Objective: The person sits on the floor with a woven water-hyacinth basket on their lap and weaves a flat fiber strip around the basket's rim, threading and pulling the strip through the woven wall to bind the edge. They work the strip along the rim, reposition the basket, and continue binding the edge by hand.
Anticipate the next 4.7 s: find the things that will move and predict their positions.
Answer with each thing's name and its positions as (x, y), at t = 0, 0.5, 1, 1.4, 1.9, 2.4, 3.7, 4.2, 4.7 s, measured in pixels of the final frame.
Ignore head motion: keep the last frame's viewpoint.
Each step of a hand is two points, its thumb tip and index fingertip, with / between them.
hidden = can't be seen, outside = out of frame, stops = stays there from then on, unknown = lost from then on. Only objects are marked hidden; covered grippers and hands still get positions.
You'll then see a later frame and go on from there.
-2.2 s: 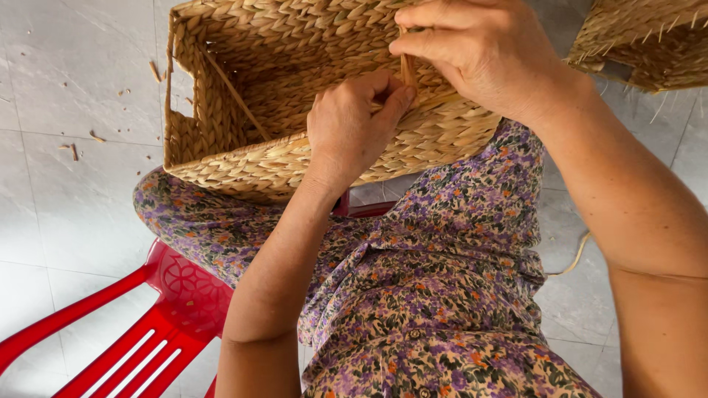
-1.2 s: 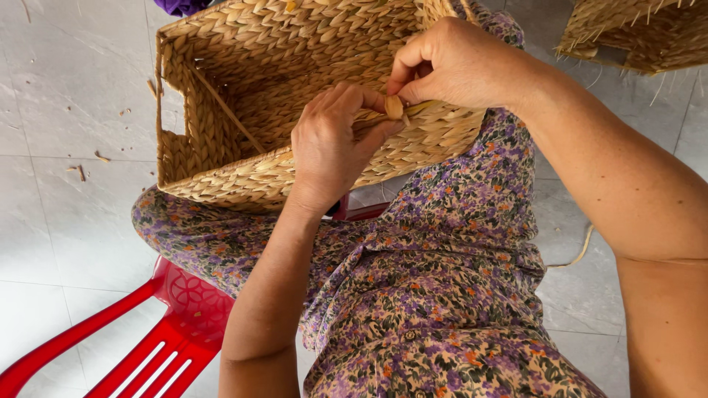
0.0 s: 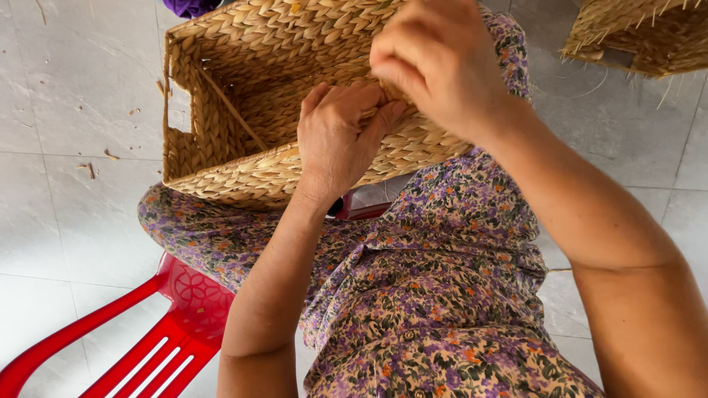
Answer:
rectangular woven basket: (321, 95) (319, 92) (318, 94) (320, 93) (323, 95) (327, 92) (301, 14) outside (296, 30)
short fiber strip end: (389, 91) (398, 93) (400, 101) (411, 109) (411, 108) (412, 109) hidden hidden hidden
left hand: (406, 109)/(389, 103) (407, 113)/(391, 101) (408, 117)/(386, 105) (399, 105)/(393, 101) (396, 101)/(393, 94) (394, 98)/(395, 88) (398, 56)/(397, 49) (395, 42)/(392, 25) (403, 66)/(395, 60)
right hand: (381, 67)/(389, 67) (407, 77)/(400, 72) (414, 90)/(412, 79) (424, 96)/(417, 85) (419, 116)/(425, 110) (414, 117)/(425, 115) outside unknown

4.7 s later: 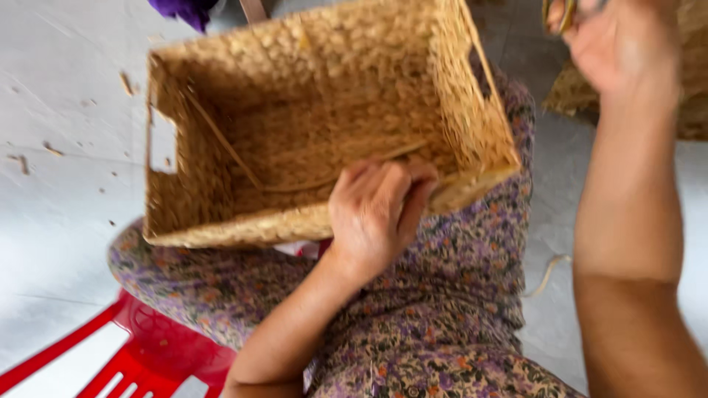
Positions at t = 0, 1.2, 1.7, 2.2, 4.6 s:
rectangular woven basket: (321, 133) (350, 190) (348, 189) (332, 168) (324, 127)
metal scissors: hidden (510, 260) (498, 271) (568, 247) hidden
left hand: (429, 178)/(423, 175) (455, 238)/(457, 246) (466, 270)/(463, 269) (441, 209)/(442, 199) (300, 140)/(303, 112)

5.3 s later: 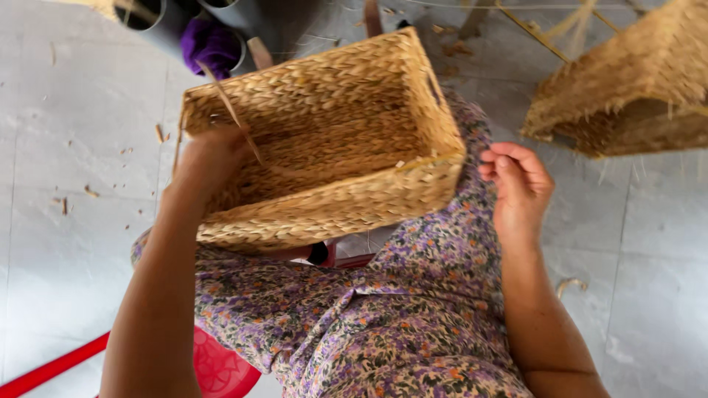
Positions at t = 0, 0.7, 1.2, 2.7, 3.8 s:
long flat fiber strip: (230, 108) (390, 255) (579, 291) hidden (542, 219)
left hand: (257, 144)/(253, 127) (487, 289)/(496, 265) (448, 284)/(451, 270) (407, 170)/(397, 164) (404, 167)/(394, 167)
right hand: (500, 148)/(497, 136) (506, 255)/(497, 237) (697, 267)/(673, 240) (409, 194)/(415, 181) (602, 260)/(586, 234)

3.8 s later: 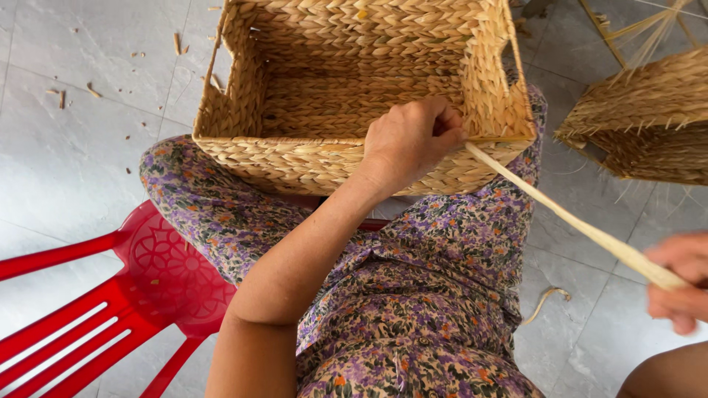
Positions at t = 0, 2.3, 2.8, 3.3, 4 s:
rectangular woven basket: (363, 91) (351, 103) stops
long flat fiber strip: (575, 221) (454, 73) stops
left hand: (462, 134)/(449, 132) (456, 155)/(448, 142) (457, 144)/(448, 135) (457, 135)/(442, 135) (457, 133)/(441, 135)

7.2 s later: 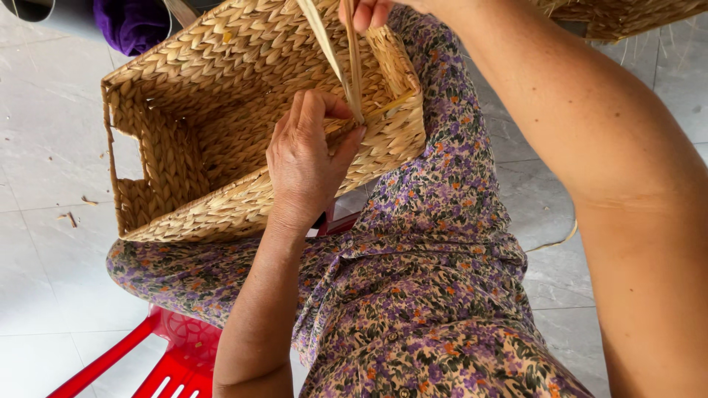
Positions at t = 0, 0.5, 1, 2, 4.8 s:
rectangular woven basket: (263, 124) (262, 125) (254, 119) (249, 125) (246, 117)
long flat fiber strip: (330, 50) (309, 50) (323, 49) (521, 255) (353, 13)
left hand: (359, 131)/(336, 115) (356, 140)/(338, 116) (356, 114)/(344, 113) (357, 106)/(347, 111) (356, 105)/(348, 106)

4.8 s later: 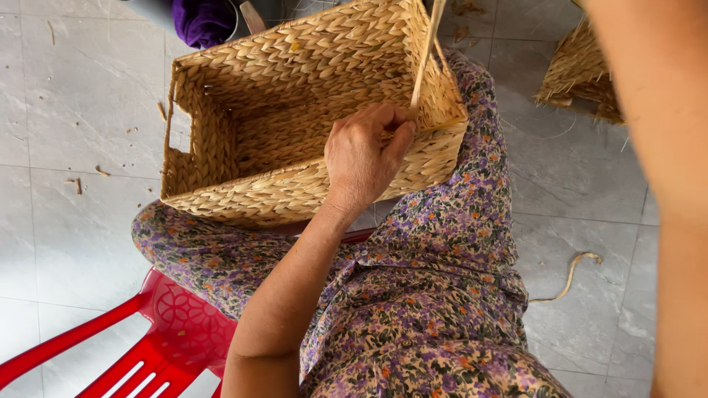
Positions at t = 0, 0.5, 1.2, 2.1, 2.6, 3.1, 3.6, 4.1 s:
long flat fiber strip: (427, 50) (433, 60) (410, 70) (388, 75) (411, 78) (549, 264) (568, 174) (540, 215)
left hand: (411, 125)/(403, 125) (412, 128)/(408, 127) (425, 145)/(408, 136) (415, 149)/(402, 132) (406, 130)/(397, 129) (413, 132)/(404, 131) stops

